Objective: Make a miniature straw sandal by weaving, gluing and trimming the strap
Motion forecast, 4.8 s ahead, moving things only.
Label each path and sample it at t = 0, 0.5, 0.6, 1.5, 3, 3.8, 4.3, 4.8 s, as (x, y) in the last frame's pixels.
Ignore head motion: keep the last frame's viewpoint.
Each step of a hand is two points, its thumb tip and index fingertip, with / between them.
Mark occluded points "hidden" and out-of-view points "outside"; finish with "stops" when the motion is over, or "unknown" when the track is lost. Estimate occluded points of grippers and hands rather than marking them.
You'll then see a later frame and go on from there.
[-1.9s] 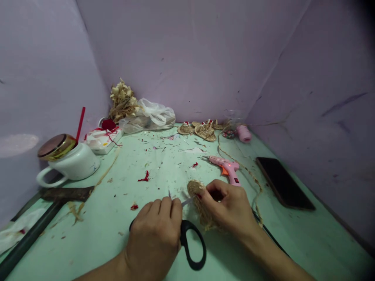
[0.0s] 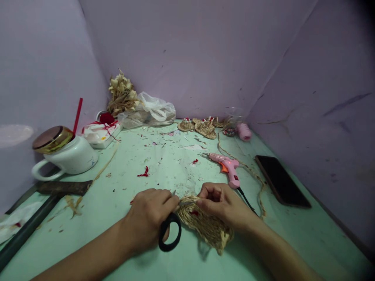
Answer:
black-handled scissors: (168, 216) (168, 215) (170, 215) (168, 225) (166, 217) (169, 217) stops
miniature woven straw sandal with loose strap: (204, 222) (184, 225) (186, 223) (199, 234) (203, 226) (211, 217) (212, 222) (207, 219)
left hand: (168, 214)/(178, 207) (169, 213)/(172, 207) (170, 214)/(174, 207) (168, 217)/(178, 212) (171, 216)/(178, 200) (166, 211)/(179, 200) (168, 213)/(182, 201) (168, 216)/(175, 218)
right hand: (195, 203)/(204, 206) (193, 202)/(200, 212) (191, 201)/(198, 208) (202, 206)/(195, 200) (195, 216)/(187, 194) (202, 197)/(198, 191) (203, 203)/(196, 195) (200, 209)/(195, 196)

